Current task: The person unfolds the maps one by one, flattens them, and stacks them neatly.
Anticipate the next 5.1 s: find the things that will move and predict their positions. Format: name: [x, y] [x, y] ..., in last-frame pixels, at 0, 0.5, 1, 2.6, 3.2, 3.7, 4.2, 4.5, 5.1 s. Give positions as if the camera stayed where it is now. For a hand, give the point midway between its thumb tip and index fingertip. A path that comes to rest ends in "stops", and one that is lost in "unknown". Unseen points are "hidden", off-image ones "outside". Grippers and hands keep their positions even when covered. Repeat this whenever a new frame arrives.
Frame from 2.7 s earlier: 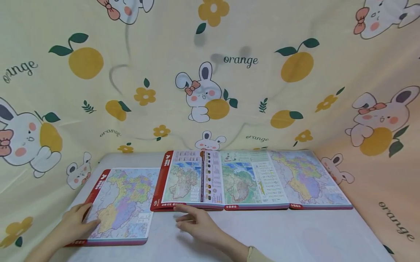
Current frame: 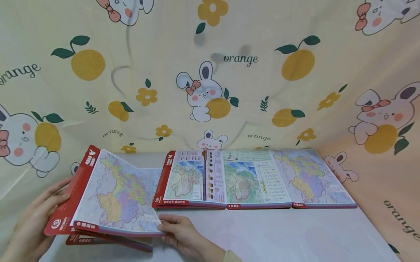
red-edged folding map of China: [108, 198] [108, 197] [129, 184] [243, 162] [248, 166] [256, 167] [256, 171] [254, 175] [252, 176]
left hand: [72, 181] [70, 176] [91, 164] [194, 150] [188, 152] [178, 155] [167, 163] [170, 172] [177, 185]
right hand: [162, 222] [163, 219] [184, 203] [313, 178] [349, 172] unknown

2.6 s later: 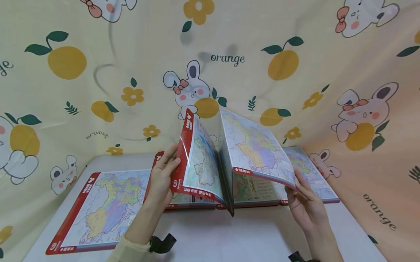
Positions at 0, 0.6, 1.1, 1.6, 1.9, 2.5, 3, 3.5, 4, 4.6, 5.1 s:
red-edged folding map of China: [231, 162] [236, 165] [245, 167] [245, 170] [243, 174] stops
left hand: [182, 150] [176, 153] [166, 156] [155, 165] [157, 174] [165, 187] [164, 186] [149, 184] [116, 199] [87, 218] [83, 220]
right hand: [299, 175] [332, 169] unknown

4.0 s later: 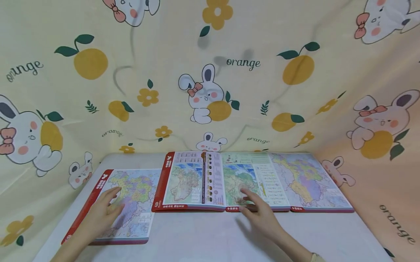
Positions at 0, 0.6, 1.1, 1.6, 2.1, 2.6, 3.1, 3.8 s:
red-edged folding map of China: [118, 204] [118, 204] [118, 204] [118, 204] [114, 202] [112, 199] [109, 199] [130, 186]
left hand: [128, 196] [100, 213] [96, 215] [94, 213] [80, 207] [73, 196] [74, 187] [95, 171]
right hand: [243, 198] [178, 223] [158, 224] [156, 222] [162, 220] [163, 221] [160, 224] [178, 209]

